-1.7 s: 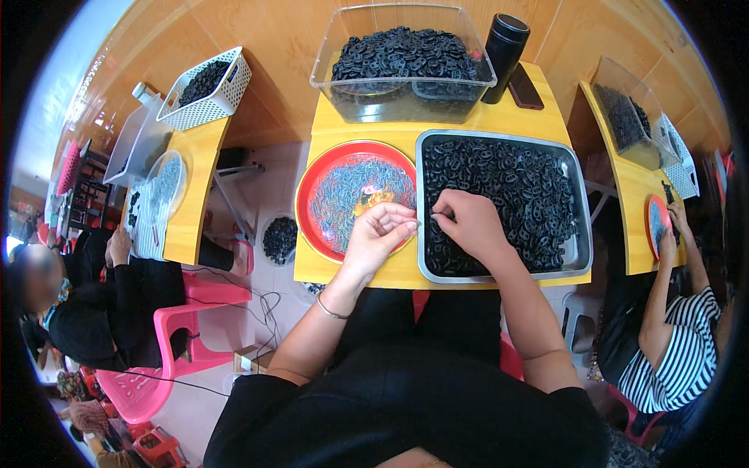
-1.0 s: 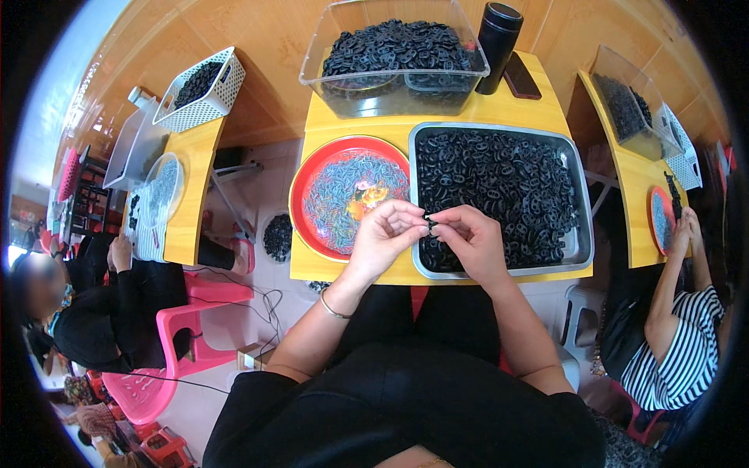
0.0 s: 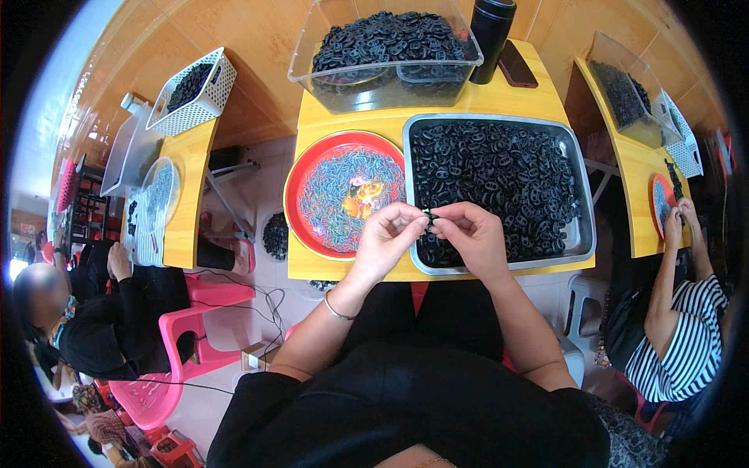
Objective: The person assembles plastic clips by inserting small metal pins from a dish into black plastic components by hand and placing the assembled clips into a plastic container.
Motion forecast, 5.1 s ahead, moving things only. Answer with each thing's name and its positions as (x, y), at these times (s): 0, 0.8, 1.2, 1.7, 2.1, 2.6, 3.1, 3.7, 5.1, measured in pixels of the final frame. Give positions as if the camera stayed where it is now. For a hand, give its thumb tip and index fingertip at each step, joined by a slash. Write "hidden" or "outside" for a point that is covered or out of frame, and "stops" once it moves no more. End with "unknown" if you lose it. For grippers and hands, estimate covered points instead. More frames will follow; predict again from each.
black plastic clip half: (429, 218) (430, 218) (434, 220) (432, 217) (435, 219) (467, 199) (461, 202) (451, 211) (440, 220)
black plastic clip half: hidden hidden hidden hidden hidden hidden (450, 203) (434, 207) (436, 219)
left hand: (427, 219)/(428, 218) (427, 218)/(429, 219) (430, 218)/(430, 216) (428, 215)/(430, 217) (433, 219)/(433, 216) (444, 179)/(446, 170) (446, 197)/(440, 195) (429, 211)/(432, 194) (428, 221)/(430, 208)
right hand: (443, 220)/(438, 208) (445, 219)/(440, 207) (447, 218)/(442, 206) (446, 219)/(441, 208) (447, 221)/(442, 210) (475, 197)/(473, 187) (472, 199)/(468, 190) (460, 214)/(458, 199) (452, 221)/(452, 209)

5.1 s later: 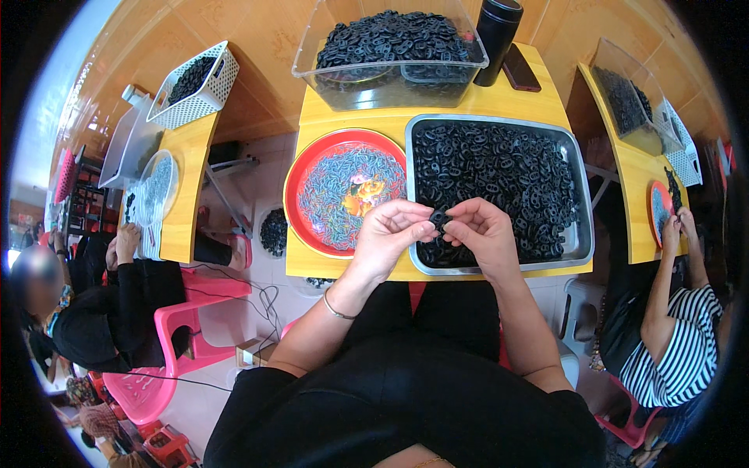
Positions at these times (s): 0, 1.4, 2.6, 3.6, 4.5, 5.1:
black plastic clip half: (441, 220) (439, 248) (438, 241) hidden hidden hidden
black plastic clip half: (437, 219) (435, 248) (434, 241) hidden hidden hidden
left hand: (429, 221)/(431, 208) (431, 243)/(426, 218) (429, 234)/(425, 211) (372, 173)/(371, 170) (370, 186)/(367, 182) (385, 209)/(382, 202)
right hand: (452, 222)/(453, 209) (439, 259)/(439, 237) (441, 248)/(438, 229) (460, 216)/(456, 207) (460, 210)/(457, 200) (454, 211)/(450, 206)

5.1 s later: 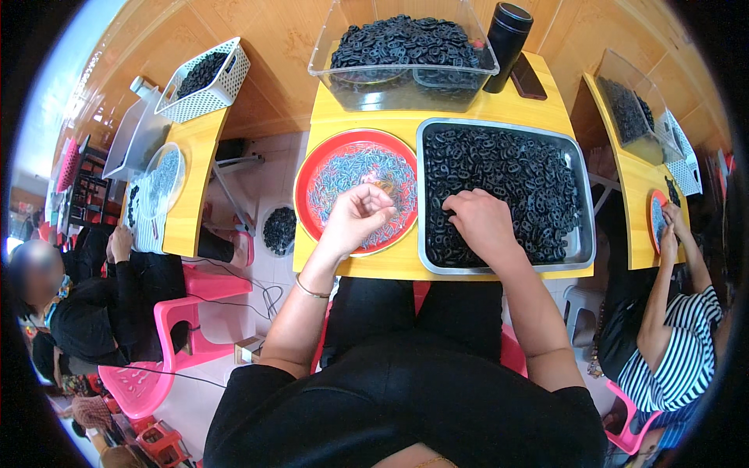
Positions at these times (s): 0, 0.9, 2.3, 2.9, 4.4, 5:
small metal pin: (394, 207) (410, 210) (430, 219) (436, 218) (443, 220) (444, 223)
left hand: (394, 208)/(392, 202) (405, 213)/(409, 205) (425, 219)/(429, 212) (433, 216)/(432, 201) (438, 220)/(441, 211) (443, 226)/(447, 216)

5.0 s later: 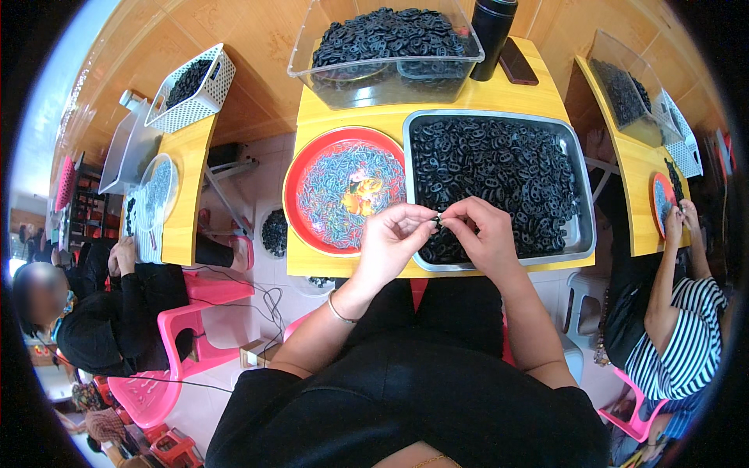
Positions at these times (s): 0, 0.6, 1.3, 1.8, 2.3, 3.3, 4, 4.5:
black plastic clip half: (438, 219) (441, 221) (449, 209) (471, 192) (465, 197) (468, 195) (465, 198) (459, 204)
left hand: (434, 222)/(438, 212) (433, 222)/(438, 210) (437, 218)/(440, 206) (434, 220)/(443, 210) (440, 216)/(441, 215) (444, 218)/(449, 202) (448, 206)/(454, 195) (436, 205)/(438, 187)
right hand: (451, 218)/(454, 214) (456, 217)/(454, 209) (461, 208)/(459, 204) (482, 190)/(479, 184) (477, 196)/(469, 181) (475, 200)/(472, 185) (476, 199)/(472, 186) (466, 207)/(465, 195)

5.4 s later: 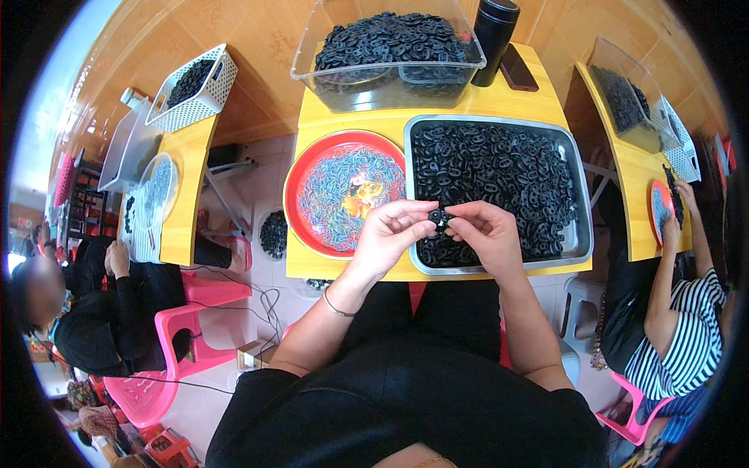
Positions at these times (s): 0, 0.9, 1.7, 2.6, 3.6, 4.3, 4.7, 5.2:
black plastic clip half: (442, 219) (440, 222) (441, 226) (434, 256) (432, 253) (444, 224) (469, 185) outside
black plastic clip half: (437, 218) (437, 221) (438, 226) (431, 256) (430, 253) (442, 224) (468, 185) outside
left hand: (433, 222)/(437, 200) (434, 228)/(438, 207) (431, 227)/(437, 210) (428, 251)/(427, 228) (425, 249)/(428, 224) outside/(168, 440) (197, 422)/(212, 399) (319, 284)/(324, 286)
right hand: (456, 220)/(453, 208) (452, 221)/(455, 215) (449, 232)/(449, 213) (433, 268)/(434, 248) (435, 262)/(431, 244) (445, 235)/(446, 213) (463, 191)/(467, 166) (448, 4)/outside

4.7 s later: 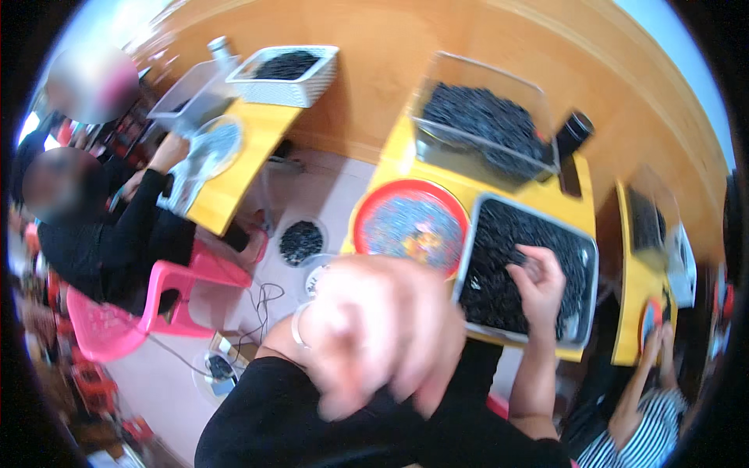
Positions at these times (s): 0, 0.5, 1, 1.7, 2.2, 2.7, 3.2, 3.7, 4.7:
black plastic clip half: (520, 259) (554, 106) hidden hidden hidden hidden hidden hidden hidden
black plastic clip half: (518, 259) (553, 107) hidden hidden hidden hidden hidden hidden hidden
left hand: (347, 399)/(370, 373) (400, 300)/(401, 303) (411, 260)/(425, 253) (416, 257)/(446, 260) (435, 274)/(448, 263) (437, 276)/(448, 268) (337, 300)/(330, 304) (337, 340)/(329, 331) (334, 342)/(328, 337)
right hand: (513, 262)/(523, 244) (553, 113)/(558, 97) (491, 233)/(479, 229) (447, 265)/(438, 250) (455, 272)/(449, 256) (459, 273)/(453, 259) (501, 346)/(504, 345) (486, 412)/(491, 405) (491, 404)/(495, 404)

